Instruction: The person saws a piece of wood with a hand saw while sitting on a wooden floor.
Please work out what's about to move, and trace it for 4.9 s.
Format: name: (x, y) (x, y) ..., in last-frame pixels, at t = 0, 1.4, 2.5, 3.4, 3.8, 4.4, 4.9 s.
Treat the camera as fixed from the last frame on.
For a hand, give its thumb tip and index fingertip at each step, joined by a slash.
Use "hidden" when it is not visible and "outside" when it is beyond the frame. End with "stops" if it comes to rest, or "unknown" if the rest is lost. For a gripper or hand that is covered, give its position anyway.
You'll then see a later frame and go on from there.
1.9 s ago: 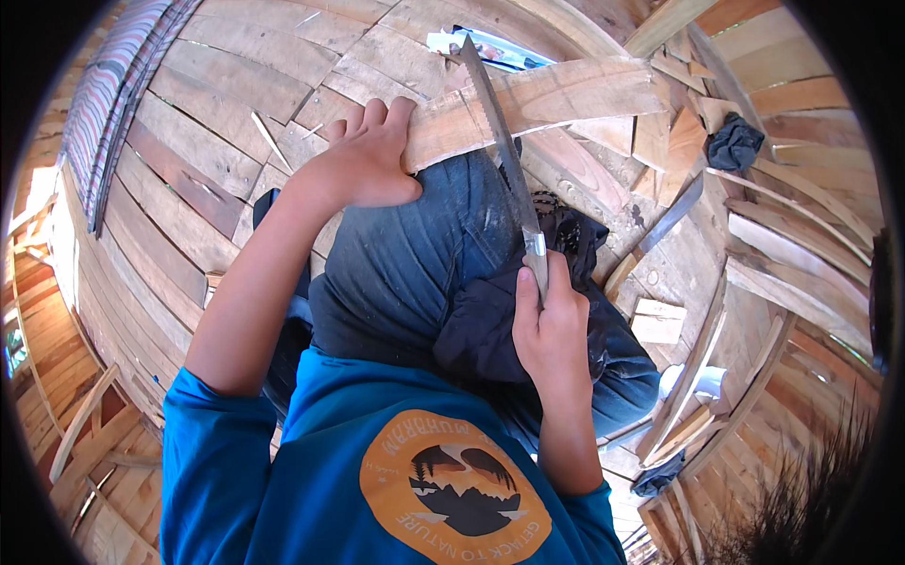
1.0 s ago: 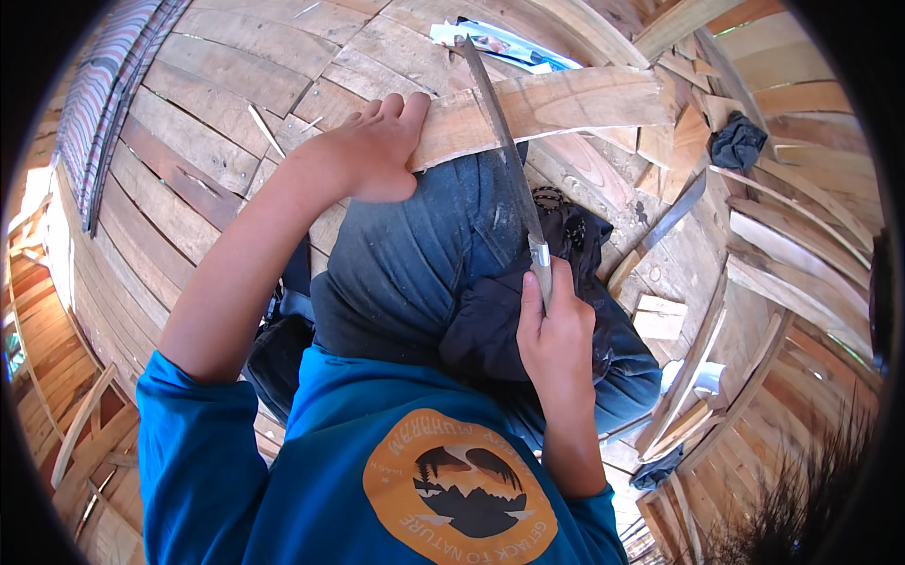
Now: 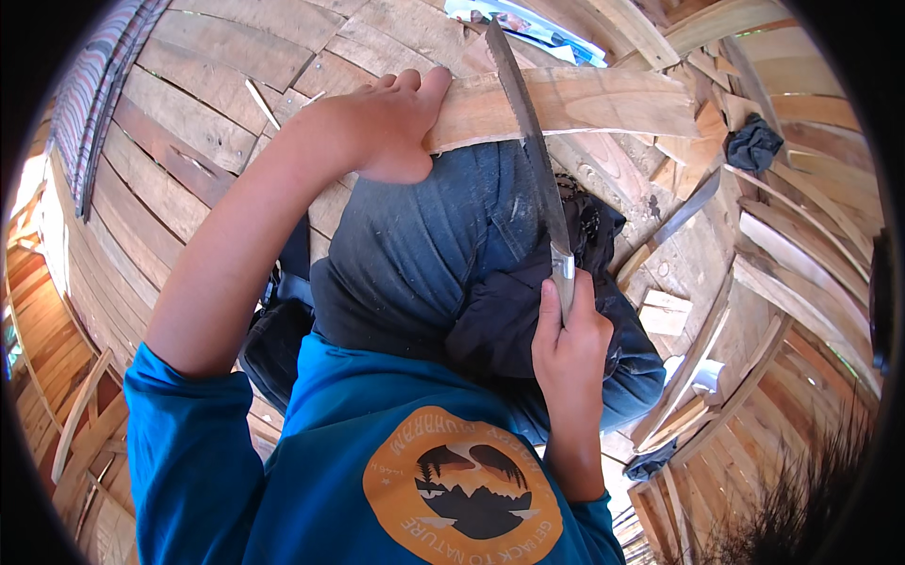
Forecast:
hand saw with long wooden handle: (561, 258) (565, 277) (573, 248) (600, 227) (582, 284) (593, 319) (605, 283)
left hand: (391, 146)/(432, 80) (390, 141)/(430, 76) (394, 143)/(430, 82) (415, 155)/(433, 88) (408, 155)/(433, 84) (406, 152)/(434, 83) (418, 146)/(434, 83)
right hand: (549, 283)/(555, 276) (550, 296)/(557, 281) (554, 269)/(566, 264) (582, 246)/(590, 238) (569, 306)/(576, 309) (577, 336)/(586, 334) (588, 297)/(593, 299)

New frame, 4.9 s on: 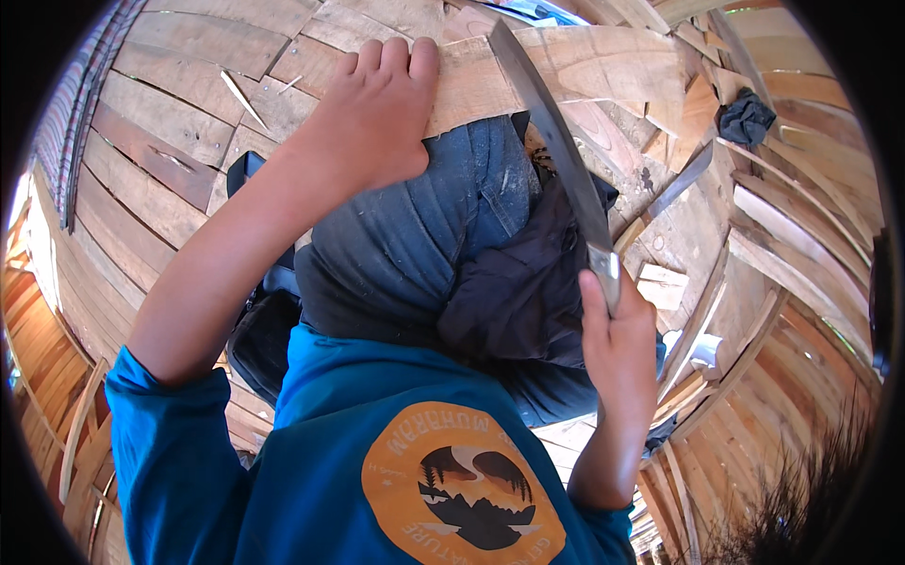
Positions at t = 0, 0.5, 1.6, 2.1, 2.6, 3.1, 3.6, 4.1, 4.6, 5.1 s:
hand saw with long wooden handle: (602, 254) (569, 230) (567, 250) (572, 253) (561, 190) (556, 198) (574, 270) (570, 237) (545, 201) (531, 219)
flat light wooden plank: (534, 68) (528, 68) (545, 85) (539, 70) (536, 74) (534, 80) (546, 81) (539, 71) (539, 71) (535, 83)
right hand: (584, 270)/(589, 272) (555, 257)/(565, 258) (546, 260)/(556, 256) (545, 265)/(552, 254) (535, 225)/(546, 229) (540, 238)/(548, 235) (548, 278)/(554, 274) (540, 257)/(546, 258) (526, 237)/(533, 241) (525, 248)/(533, 252)

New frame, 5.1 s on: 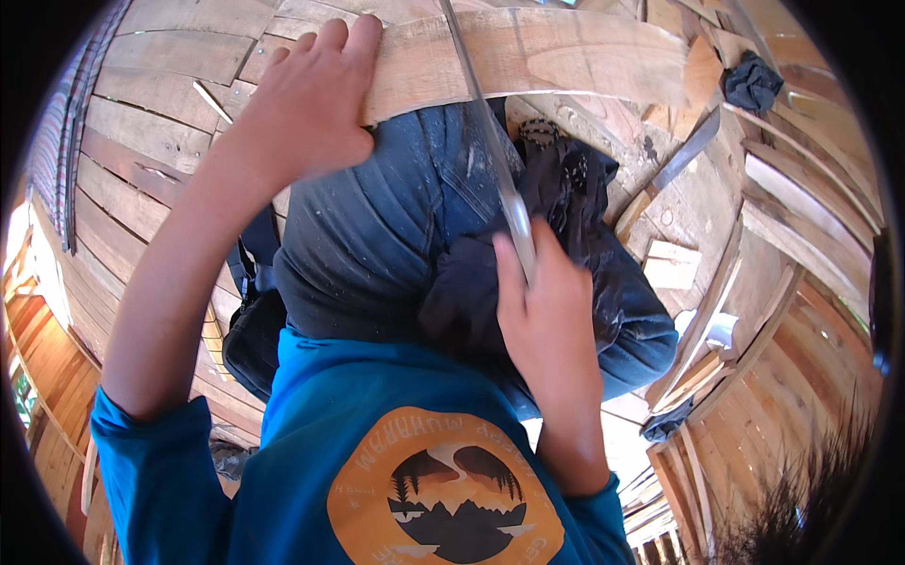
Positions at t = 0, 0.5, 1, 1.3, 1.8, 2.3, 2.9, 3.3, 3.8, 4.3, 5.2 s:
hand saw with long wooden handle: (511, 205) (552, 274) (543, 193) (553, 280) (532, 173) (531, 196) (528, 161) (527, 146) (530, 166) (558, 261) (539, 170)
flat light wooden plank: (506, 52) (516, 52) (505, 45) (525, 56) (504, 44) (502, 47) (508, 41) (512, 41) (503, 46) (528, 54) (519, 40)
left hand: (344, 106)/(363, 32) (367, 110)/(372, 39) (372, 117)/(377, 44) (370, 113)/(372, 42) (375, 112)/(371, 40) (368, 110)/(371, 41) (373, 109)/(367, 43) (373, 108)/(372, 35) (369, 112)/(362, 39) (369, 105)/(362, 36) (380, 106)/(378, 39)
right hand: (504, 239)/(516, 242) (525, 277)/(529, 270) (513, 231)/(524, 229) (520, 279)/(527, 272) (511, 220)/(521, 226) (508, 218)/(523, 244) (509, 211)/(523, 236) (508, 201)/(521, 212) (509, 211)/(525, 234) (523, 249)/(533, 270) (515, 206)/(531, 241)

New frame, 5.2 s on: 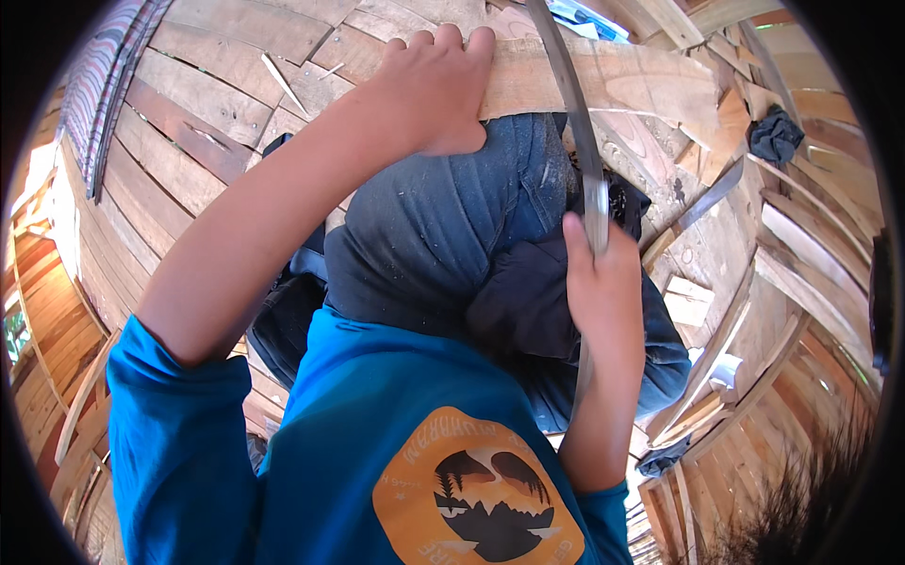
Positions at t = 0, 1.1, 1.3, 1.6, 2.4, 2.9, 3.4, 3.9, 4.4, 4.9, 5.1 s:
hand saw with long wooden handle: (595, 189) (608, 236) (590, 180) (595, 165) (595, 144) (608, 235) (610, 236) (589, 149) (575, 146) (583, 149) (579, 155)
left hand: (460, 110)/(466, 49) (462, 115)/(468, 46) (456, 105)/(460, 44) (459, 105)/(464, 39) (461, 105)/(464, 43) (463, 114)/(466, 42) (457, 111)/(462, 42) (461, 116)/(464, 48) (458, 110)/(472, 39) (489, 94)/(464, 48) (504, 47)/(467, 48)
right hand: (573, 217)/(579, 251) (576, 246)/(582, 279) (569, 223)/(581, 255) (570, 197)/(580, 234) (566, 192)/(580, 228) (569, 236)/(578, 268) (571, 248)/(577, 279) (570, 198)/(580, 235) (559, 183)/(570, 212) (568, 166)/(560, 222) (586, 169)/(572, 234)

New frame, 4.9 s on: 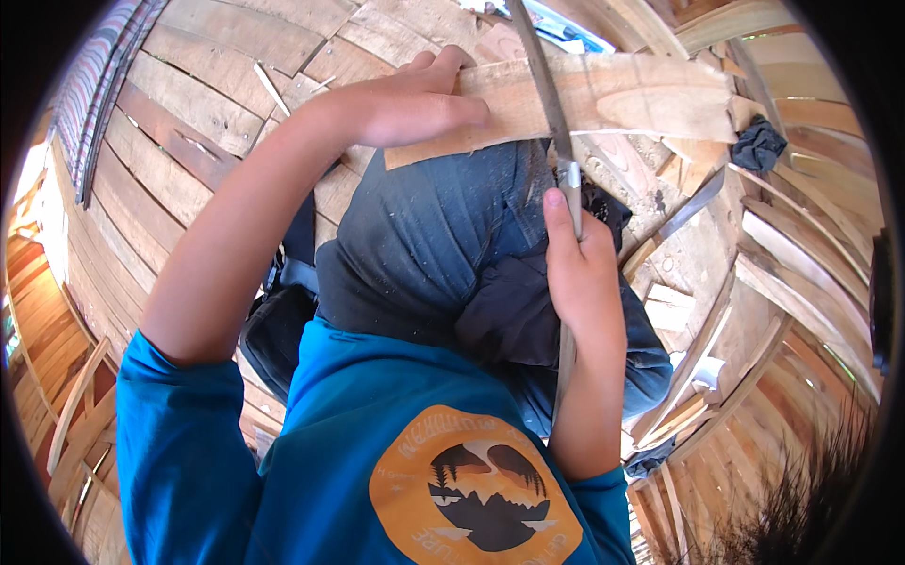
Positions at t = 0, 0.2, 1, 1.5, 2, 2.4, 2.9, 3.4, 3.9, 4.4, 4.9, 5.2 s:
hand saw with long wooden handle: (568, 169) (564, 176) (581, 193) (567, 202) (559, 215) (571, 258) (586, 214) (579, 196) (590, 172) (587, 201) (571, 210) (565, 179)
flat light wooden plank: (563, 96) (579, 101) (572, 66) (569, 85) (579, 92) (574, 91) (574, 88) (566, 79) (566, 86) (568, 84) (567, 88) (570, 94)
left hand: (480, 115)/(457, 67) (496, 69)/(461, 67) (474, 38)/(450, 51) (468, 32)/(435, 46) (472, 37)/(442, 50) (477, 42)/(455, 47) (473, 35)/(440, 49) (471, 37)/(443, 46) (469, 44)/(445, 54) stops
right hand: (554, 187)/(545, 238) (571, 190)/(556, 250) (588, 207)/(568, 267) (574, 219)/(564, 276) (550, 298)/(532, 293) (545, 352)/(563, 322) (573, 308)/(578, 310) (569, 311)/(567, 313) (572, 287)/(571, 278) (573, 307)/(591, 273) (563, 311)/(577, 283) (561, 286)/(573, 276)

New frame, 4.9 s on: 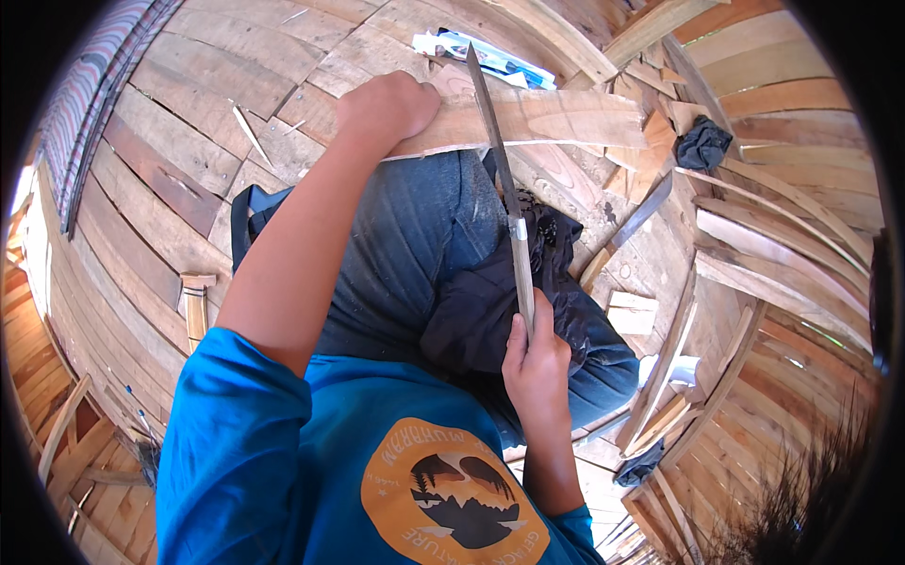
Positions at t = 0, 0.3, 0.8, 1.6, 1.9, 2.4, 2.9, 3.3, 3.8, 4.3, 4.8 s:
hand saw with long wooden handle: (516, 223) (506, 195) (534, 249) (519, 203) (523, 177) (532, 251) (526, 203) (523, 210) (518, 156) (513, 199) (510, 198)
flat light wooden plank: (506, 117) (508, 122) (511, 110) (515, 125) (506, 102) (505, 103) (518, 121) (521, 122) (512, 96) (518, 130) (516, 126)
left hand: (420, 88)/(402, 98) (422, 86)/(404, 95) (414, 70)/(392, 84) (425, 74)/(403, 84) (422, 70)/(401, 81) (423, 69)/(397, 84) (429, 72)/(409, 83) (430, 71)/(408, 79) (423, 70)/(403, 79) stops
right hand: (519, 315)/(529, 288) (513, 291)/(524, 281) (528, 335)/(538, 319) (528, 304)/(538, 286) (528, 285)/(538, 269) (525, 338)/(535, 325) (520, 299)/(529, 283) (525, 303)/(533, 288) (523, 274)/(532, 257) (518, 301)/(526, 280) (515, 304)/(523, 282)

